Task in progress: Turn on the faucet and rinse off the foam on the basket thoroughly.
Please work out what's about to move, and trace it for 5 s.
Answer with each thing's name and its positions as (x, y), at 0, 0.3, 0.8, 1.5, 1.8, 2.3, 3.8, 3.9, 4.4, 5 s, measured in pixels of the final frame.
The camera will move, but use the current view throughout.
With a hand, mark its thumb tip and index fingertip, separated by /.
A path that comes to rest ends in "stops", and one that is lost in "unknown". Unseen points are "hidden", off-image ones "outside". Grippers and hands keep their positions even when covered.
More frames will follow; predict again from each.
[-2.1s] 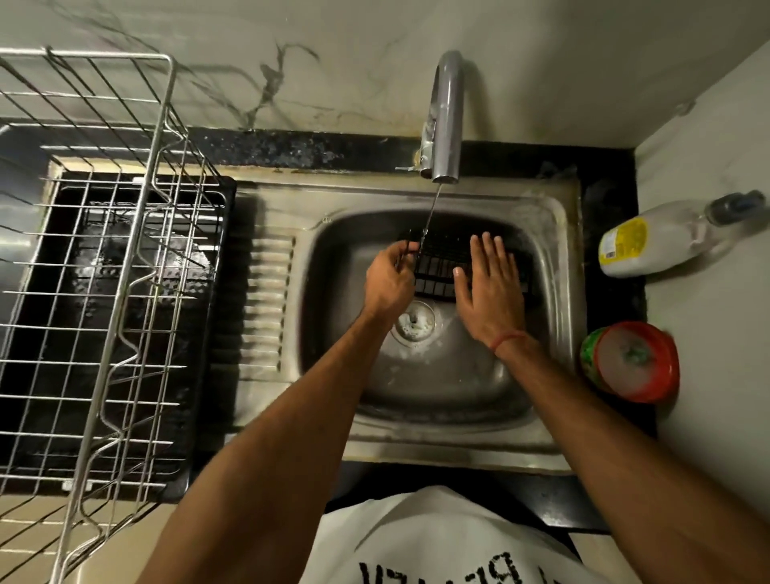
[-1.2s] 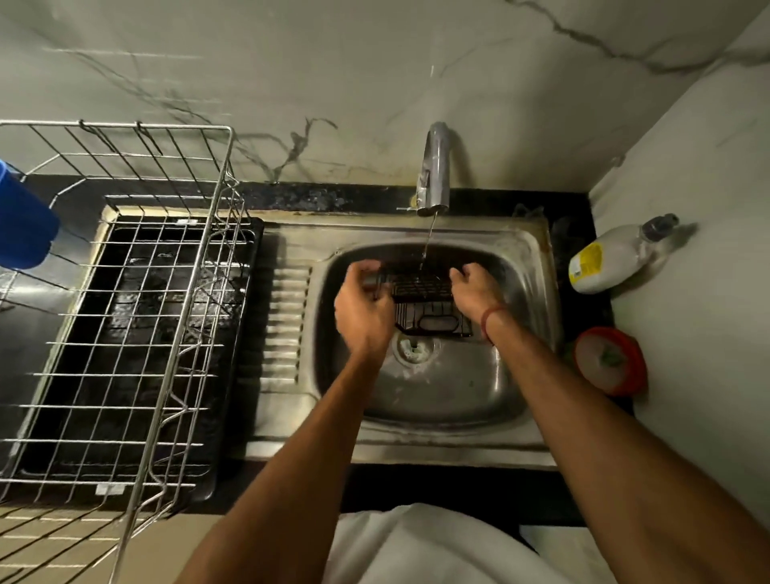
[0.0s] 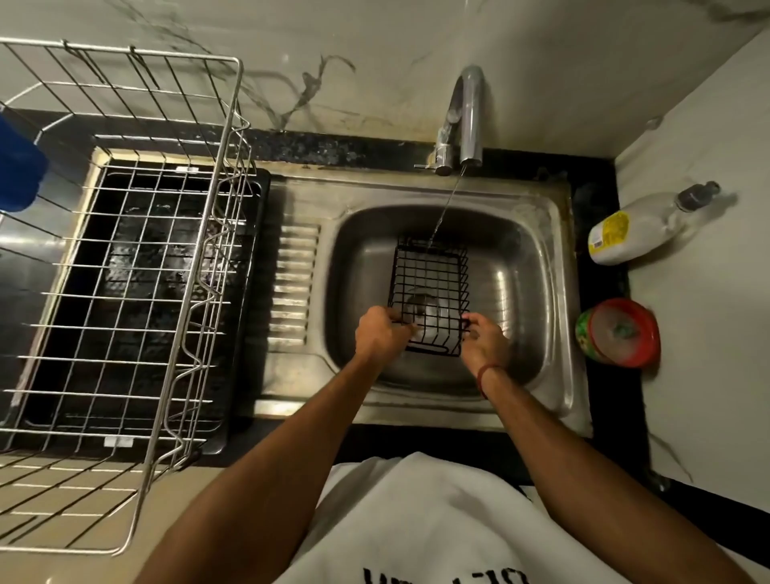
left hand: (418, 325)/(410, 321) (414, 345)/(406, 342) (429, 339)/(393, 299) (447, 333)/(398, 283) (455, 333)/(400, 282) (456, 333)/(400, 283) (453, 340)/(401, 284) (454, 340)/(400, 284) (455, 339)/(402, 285) (457, 355)/(407, 302)
right hand: (471, 340)/(462, 315) (464, 344)/(459, 327) (456, 339)/(462, 323) (415, 298)/(409, 269) (421, 277)/(419, 244) (410, 274)/(406, 242) (432, 290)/(431, 256) (435, 275)/(444, 241) (432, 288)/(439, 252) (435, 288)/(431, 241)

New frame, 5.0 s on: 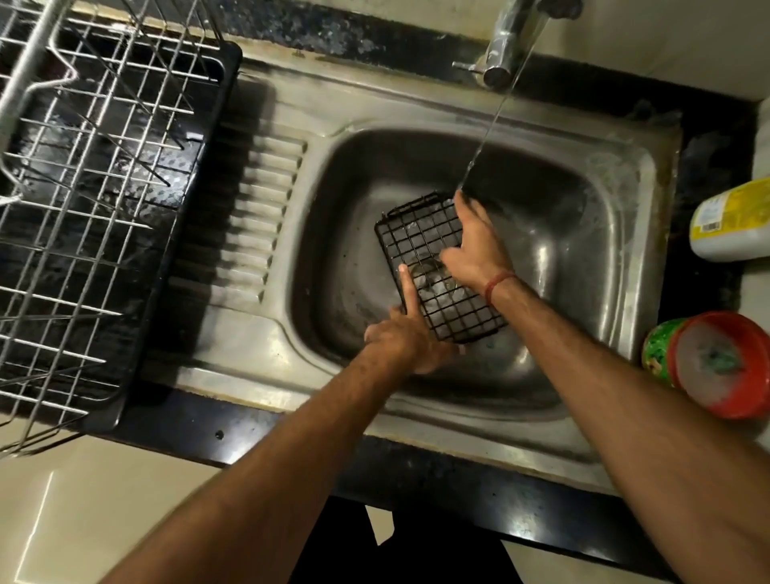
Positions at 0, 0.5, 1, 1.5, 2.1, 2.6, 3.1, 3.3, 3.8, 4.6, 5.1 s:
black wire basket: (440, 269) (466, 248) (460, 242) (451, 247) (450, 244) (450, 244) (448, 243) (450, 245) (448, 245) (438, 246) (439, 244)
left hand: (466, 349)/(411, 268) (444, 288)/(414, 214) (443, 282)/(409, 214) (439, 281)/(395, 215) (432, 278)/(391, 217) (431, 282)/(397, 219) (440, 285)/(398, 217) (438, 285)/(397, 217) (439, 286)/(395, 217) (427, 288)/(386, 217) (431, 287)/(387, 217)
right hand: (453, 256)/(459, 190) (448, 235)/(416, 184) (444, 236)/(455, 196) (439, 214)/(455, 178) (413, 256)/(416, 211) (412, 251)/(422, 207) (456, 236)/(486, 199) (442, 248)/(454, 207) (448, 262)/(493, 213) (453, 264)/(464, 213) (422, 247)/(426, 199)

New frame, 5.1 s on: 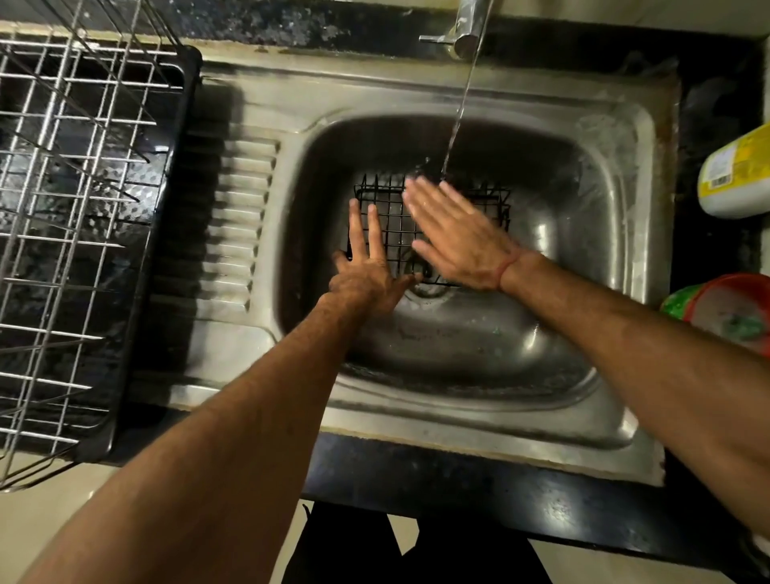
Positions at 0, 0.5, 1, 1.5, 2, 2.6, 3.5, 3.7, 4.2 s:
right hand: (411, 237)/(411, 186) (421, 278)/(410, 228) (454, 245)/(467, 198) (450, 208)/(480, 171) (454, 217)/(494, 174) (411, 264)/(412, 218) (409, 267)/(415, 214) (446, 212)/(476, 171) (381, 206)/(387, 164)

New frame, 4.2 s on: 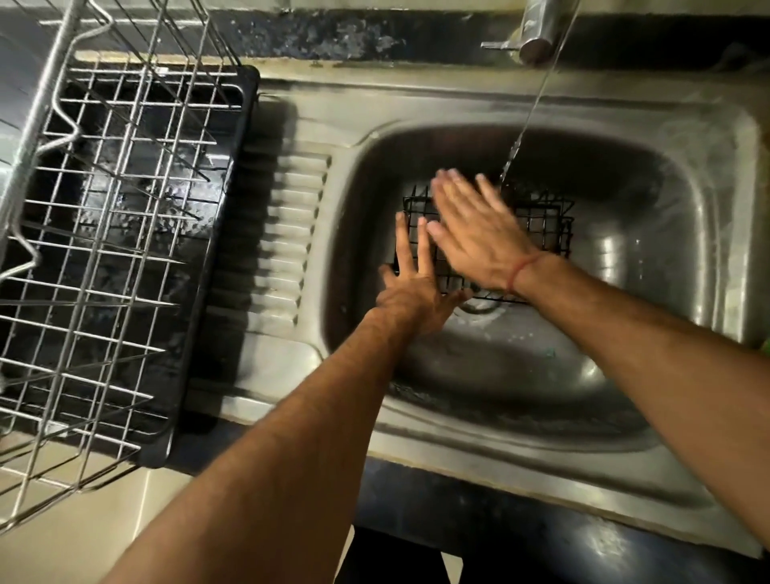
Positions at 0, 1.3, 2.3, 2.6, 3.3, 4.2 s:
right hand: (431, 221)/(439, 177) (459, 292)/(468, 232) (494, 283)/(484, 242) (479, 276)/(487, 240) (462, 252)/(469, 237) (474, 238)/(477, 185)

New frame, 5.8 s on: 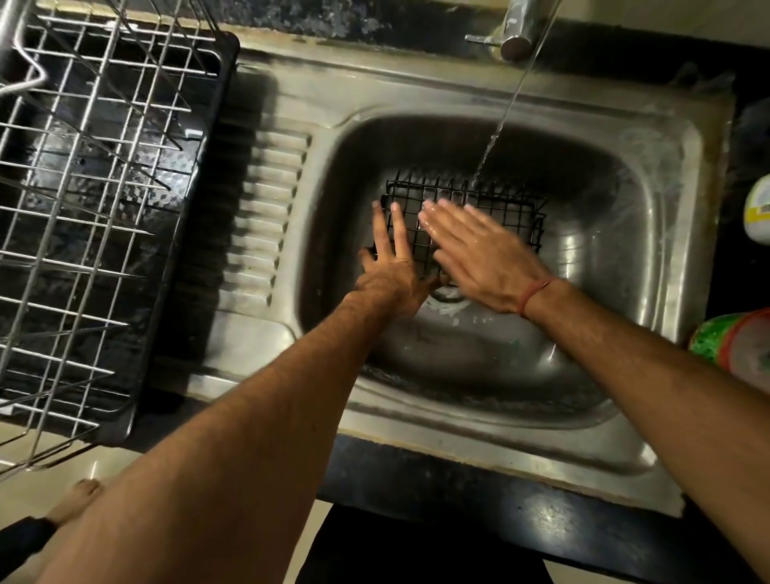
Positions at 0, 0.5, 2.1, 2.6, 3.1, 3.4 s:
black wire basket: (461, 232) (461, 232) (461, 186) (462, 190) (462, 192) (470, 193)
left hand: (447, 277)/(394, 209) (449, 275)/(399, 208) (459, 142)/(371, 161) (456, 148)/(373, 162) (454, 152)/(374, 161) (471, 148)/(385, 172)

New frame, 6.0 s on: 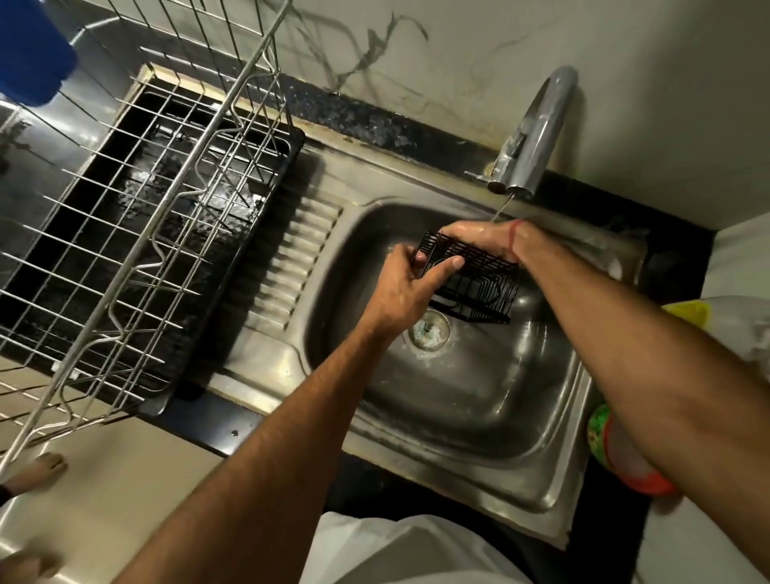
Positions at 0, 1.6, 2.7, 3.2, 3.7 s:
black wire basket: (467, 277) (445, 285) hidden (448, 267) (449, 279)
left hand: (454, 266)/(436, 258) (427, 252)/(393, 257) unknown
right hand: (436, 227)/(437, 235) (508, 274)/(493, 268) unknown

